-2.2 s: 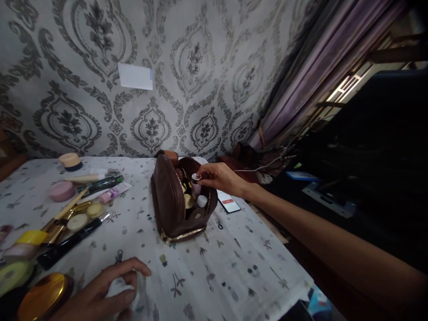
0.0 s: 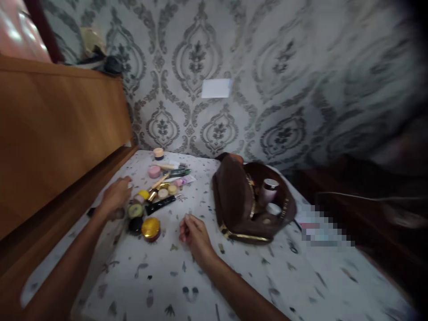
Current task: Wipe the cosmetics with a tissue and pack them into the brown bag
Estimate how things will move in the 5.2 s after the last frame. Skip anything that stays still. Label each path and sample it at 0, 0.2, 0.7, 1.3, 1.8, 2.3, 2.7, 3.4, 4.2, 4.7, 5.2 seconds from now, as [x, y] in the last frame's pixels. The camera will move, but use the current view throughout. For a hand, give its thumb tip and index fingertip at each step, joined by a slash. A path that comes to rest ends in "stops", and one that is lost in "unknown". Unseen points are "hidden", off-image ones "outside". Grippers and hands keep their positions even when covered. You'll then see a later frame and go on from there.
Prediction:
white tissue: hidden hidden [162, 201] [198, 216] [181, 207] [189, 225] [199, 230] [185, 220] [198, 216] [190, 219] [191, 220]
small pink lip gloss tube: [139, 187] [138, 188] [168, 191] [198, 221] [188, 224] [199, 223] [200, 219] [194, 228] [204, 225] [196, 223] [201, 224]
left hand: [143, 184]/[143, 183] [141, 191]/[135, 191] [175, 195]/[170, 188] [205, 211]/[200, 203] [194, 203]/[184, 210] [201, 211]/[202, 213] [209, 228]/[207, 211] [195, 205]/[195, 207] [202, 217]/[208, 205] [193, 206]/[201, 204] [197, 215]/[197, 216]
right hand: [191, 214]/[186, 226] [193, 215]/[186, 228] [195, 220]/[182, 208] [206, 223]/[194, 217] [195, 237]/[188, 224] [207, 222]/[202, 214] [204, 225]/[204, 220] [198, 232]/[197, 225] [207, 222]/[204, 214] [202, 226]/[198, 213] [205, 224]/[203, 211]

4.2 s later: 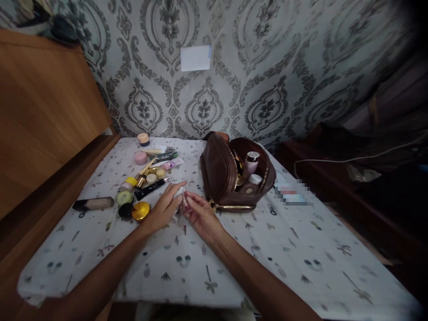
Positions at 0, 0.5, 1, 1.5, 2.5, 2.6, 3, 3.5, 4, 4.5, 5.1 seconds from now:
white tissue: [179, 194] [172, 199] [172, 199] [170, 200] [180, 203] [182, 207] [173, 197] [181, 206] [176, 202] [175, 202] [170, 199]
left hand: [182, 195]/[188, 183] [173, 185]/[182, 183] [178, 194]/[177, 195] [175, 191]/[175, 193] [184, 201]/[185, 203] [187, 205]/[187, 207] [177, 193]/[176, 195] [186, 205]/[186, 207] [181, 198]/[181, 200] [183, 200]/[183, 202] [175, 191]/[174, 193]
right hand: [187, 198]/[185, 192] [182, 203]/[180, 191] [185, 200]/[184, 189] [183, 201]/[180, 193] [188, 198]/[186, 193] [189, 197]/[189, 190] [184, 200]/[181, 199] [191, 195]/[190, 194] [187, 198]/[187, 198] [187, 197]/[187, 197] [183, 202]/[179, 200]

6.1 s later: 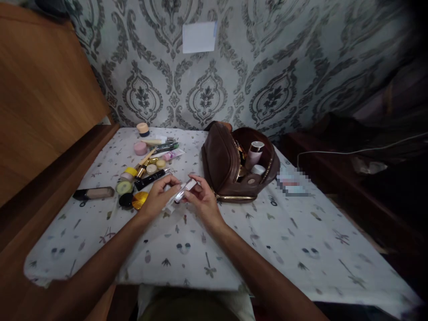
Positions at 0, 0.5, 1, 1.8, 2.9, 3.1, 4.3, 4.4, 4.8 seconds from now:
white tissue: [172, 201] [171, 193] [173, 187] [180, 196] [184, 200] [185, 201] [190, 203] stops
left hand: [182, 186]/[179, 188] [178, 181]/[176, 182] [178, 186]/[179, 184] [187, 197]/[185, 193] [187, 204]/[189, 199] [188, 204]/[190, 200] [195, 204]/[195, 203] stops
right hand: [183, 191]/[189, 177] [188, 186]/[195, 186] [192, 185]/[193, 187] unknown

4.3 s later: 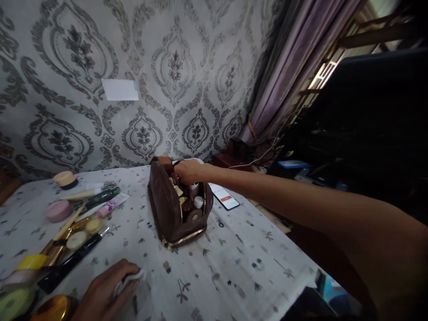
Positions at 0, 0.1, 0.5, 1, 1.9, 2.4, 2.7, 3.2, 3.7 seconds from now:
white tissue: [130, 281] [131, 280] [129, 281] [126, 282] [112, 274] [116, 275] [118, 272] hidden hidden
left hand: [137, 280]/[139, 276] [137, 280]/[139, 278] [134, 279]/[138, 278] [135, 278]/[138, 276] [118, 270]/[123, 267] [121, 270]/[125, 269] [121, 271]/[125, 272] [86, 211]/[82, 210] [100, 203]/[93, 200]
right hand: [180, 180]/[176, 177] [181, 179]/[177, 177] [180, 179]/[178, 176] [177, 161]/[178, 165] [108, 249]/[110, 255] [120, 250]/[121, 251] [122, 249]/[121, 251] [128, 240]/[118, 257] [129, 240]/[119, 257]

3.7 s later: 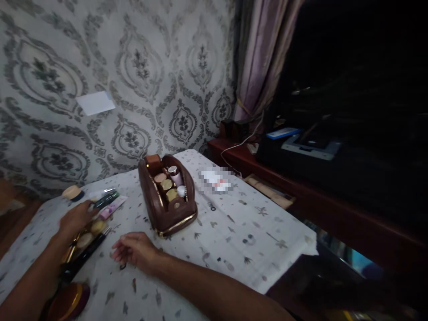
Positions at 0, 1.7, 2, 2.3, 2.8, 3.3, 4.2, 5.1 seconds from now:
white tissue: hidden hidden hidden hidden [99, 253] [98, 262] [91, 268] [92, 262]
peach jar with navy lid: [74, 193] [76, 193] [89, 206] [112, 230] [118, 245] [111, 274] [114, 263] [119, 259]
left hand: [101, 207]/[95, 205] [84, 192]/[76, 187] unknown
right hand: [119, 232]/[115, 247] [118, 230]/[115, 242] [117, 232]/[114, 242] [113, 235]/[114, 228] [109, 260]/[123, 232] [98, 301]/[99, 264] [102, 287]/[107, 248] [100, 288]/[119, 244]

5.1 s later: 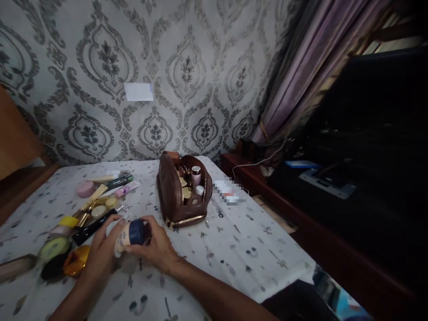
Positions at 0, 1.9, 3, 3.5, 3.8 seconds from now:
white tissue: [115, 230] [120, 240] [128, 236] [115, 254] hidden
left hand: [126, 218]/[123, 220] [119, 215]/[128, 218] [137, 229]/[142, 223] [130, 223]/[135, 223] unknown
right hand: [120, 255]/[136, 222] [126, 242]/[130, 225] [134, 246]/[137, 231] [132, 252]/[128, 230] [123, 250]/[134, 225]

